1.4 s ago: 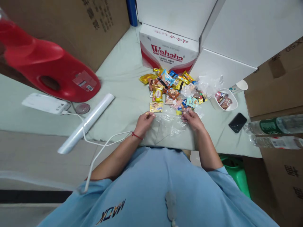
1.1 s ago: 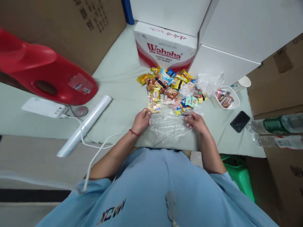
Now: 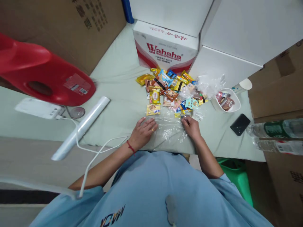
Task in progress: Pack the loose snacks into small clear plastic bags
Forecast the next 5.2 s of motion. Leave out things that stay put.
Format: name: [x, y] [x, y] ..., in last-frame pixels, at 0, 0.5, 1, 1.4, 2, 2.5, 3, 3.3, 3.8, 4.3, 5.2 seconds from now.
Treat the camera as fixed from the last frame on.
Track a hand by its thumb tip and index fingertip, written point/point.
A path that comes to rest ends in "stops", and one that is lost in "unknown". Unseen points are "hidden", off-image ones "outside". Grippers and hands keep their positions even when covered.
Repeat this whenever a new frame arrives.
clear plastic wrap sheet: [169, 131] [166, 132] [166, 133] [161, 138] [163, 138] [165, 133] [157, 126] [155, 122] [167, 128] [169, 127] [162, 127]
golden yellow snack packet: [155, 96] [155, 96] [168, 100] [163, 132] [165, 129] [165, 129] [161, 128] [156, 127] [163, 128] [165, 129] [161, 128]
left hand: [151, 130]/[159, 126] [152, 135]/[155, 127] [152, 135]/[156, 127] [152, 135]/[155, 124] [145, 139]/[150, 127] [146, 133]/[148, 134] [146, 119]/[146, 124] [149, 130]/[154, 126] [156, 132]/[161, 127] [158, 130]/[160, 124] [144, 124]/[141, 120]
right hand: [183, 120]/[182, 122] [170, 100]/[170, 104] [170, 104]/[172, 102] [166, 137]/[166, 128] [174, 141]/[173, 133] [182, 141]/[180, 142] [168, 128]/[165, 126] [160, 128]/[158, 129] [167, 111]/[166, 111] [164, 111]/[162, 108] [161, 136]/[160, 138]

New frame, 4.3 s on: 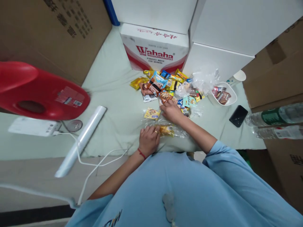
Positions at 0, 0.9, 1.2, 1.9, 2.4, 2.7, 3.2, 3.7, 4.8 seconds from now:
clear plastic wrap sheet: [169, 128] [162, 129] [171, 127] [175, 133] [173, 130] [161, 125] [172, 118] [233, 87] [229, 90]
golden yellow snack packet: [166, 130] [162, 130] [166, 127] [167, 130] [167, 130] [161, 125] [171, 119] [233, 87] [229, 90]
clear plastic wrap sheet: [197, 110] [197, 110] [197, 110] [197, 110] [197, 110] [197, 110] [197, 110] [197, 110] [182, 119]
left hand: [159, 132]/[160, 126] [144, 128]/[141, 125] [164, 131]/[167, 129] [164, 135]/[169, 129] [165, 135]/[169, 130] [161, 138]/[166, 136] [147, 139]/[150, 137] [147, 139]/[150, 137] [154, 124]/[156, 122]
right hand: [163, 113]/[161, 109] [163, 137]/[162, 140] [165, 137]/[160, 139] [185, 144]/[181, 146] [181, 130]/[180, 130] [163, 126]/[161, 127] [177, 124]/[171, 119] [235, 81]/[234, 78] [189, 120]/[184, 120]

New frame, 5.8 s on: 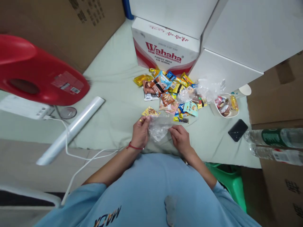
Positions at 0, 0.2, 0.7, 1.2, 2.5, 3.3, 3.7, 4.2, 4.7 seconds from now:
clear plastic wrap sheet: [160, 128] [158, 124] [162, 121] [160, 125] [166, 126] [166, 127] [170, 131] [159, 130] [157, 128]
left hand: [151, 116]/[150, 118] [144, 114]/[144, 116] [155, 121]/[153, 121] [152, 120]/[149, 121] [143, 120]/[143, 127] [140, 118]/[142, 122] [150, 122]/[148, 125] [146, 123]/[147, 126] [145, 123]/[147, 126]
right hand: [172, 131]/[166, 130] [174, 139]/[167, 139] [156, 130]/[157, 129] [168, 125]/[168, 125] [190, 120]/[191, 121] [196, 131]/[194, 130] [207, 125]/[201, 123] [173, 127]/[168, 127] [169, 127]/[168, 129]

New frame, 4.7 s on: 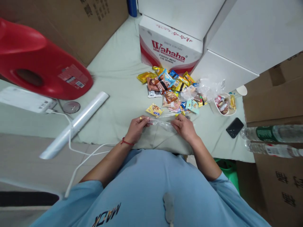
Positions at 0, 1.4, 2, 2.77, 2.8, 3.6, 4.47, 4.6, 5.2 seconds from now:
clear plastic wrap sheet: [161, 124] [173, 134] [170, 132] [168, 131] [168, 132] [164, 137] [165, 129] stops
light blue snack packet: [167, 79] [167, 79] [167, 79] [176, 100] [177, 108] [167, 126] stops
left hand: [151, 118]/[151, 122] [160, 132]/[159, 130] [150, 130]/[150, 123] [151, 130]/[154, 119] [152, 131]/[154, 120] [148, 138]/[146, 123] [144, 127]/[145, 128] [147, 120]/[146, 122] [152, 127]/[158, 122]
right hand: [172, 123]/[171, 125] [194, 154]/[188, 154] [191, 115]/[185, 114] [180, 99]/[183, 99] [179, 107]/[182, 106] [167, 131]/[166, 121] [186, 133]/[183, 132] [185, 125]/[183, 125] [168, 113]/[167, 106]

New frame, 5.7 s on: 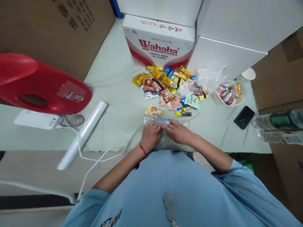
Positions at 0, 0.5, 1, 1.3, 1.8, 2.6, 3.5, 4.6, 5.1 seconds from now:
clear plastic wrap sheet: [162, 123] [162, 125] [175, 126] [173, 126] [160, 123] [247, 91] [231, 90] stops
light blue snack packet: [164, 124] [164, 125] [171, 126] [171, 125] [160, 123] [247, 91] [231, 90] stops
clear plastic wrap sheet: [187, 88] [187, 88] [187, 88] [187, 88] [187, 88] [187, 88] [188, 87] [168, 117] [171, 125]
left hand: [162, 129]/[162, 131] [151, 123]/[148, 123] [166, 134]/[171, 128] [166, 134]/[172, 129] [150, 137]/[157, 133] [149, 134]/[152, 132] [149, 135]/[151, 135] [159, 113]/[161, 118] [158, 115]/[157, 119]
right hand: [168, 131]/[160, 129] [167, 133]/[159, 128] [180, 130]/[178, 123] [183, 128]/[182, 127] [155, 129]/[158, 127] [259, 89]/[256, 84] [197, 87]/[196, 81] [175, 116]/[177, 117] [186, 126]/[187, 126]

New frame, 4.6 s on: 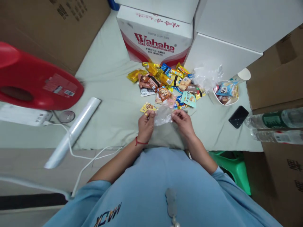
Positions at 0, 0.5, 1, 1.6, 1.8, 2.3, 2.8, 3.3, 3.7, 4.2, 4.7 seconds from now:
clear plastic wrap sheet: [163, 115] [166, 123] [171, 133] [168, 130] [166, 126] [183, 121] [173, 123] [165, 133] [168, 131] [167, 129] [172, 135]
reddish brown snack packet: [144, 81] [144, 81] [144, 81] [144, 81] [144, 81] [144, 81] [144, 81] [144, 81] [144, 81] [143, 82] [168, 113]
left hand: [154, 111]/[156, 116] [153, 113]/[152, 116] [163, 123]/[165, 117] [149, 112]/[157, 112] [150, 112]/[152, 108] [164, 118]/[160, 118] [161, 113]/[161, 114] [152, 134]/[160, 128] [148, 135]/[155, 131] [153, 133]/[152, 137] [155, 136]/[160, 126]
right hand: [170, 114]/[172, 116] [181, 124]/[183, 125] [165, 116]/[165, 114] [175, 119]/[173, 118] [176, 115]/[175, 116] [156, 129]/[154, 131] [156, 141]/[155, 142] [175, 133]/[171, 126] [187, 130]/[184, 124] [135, 86]/[135, 74] [172, 118]/[174, 108]

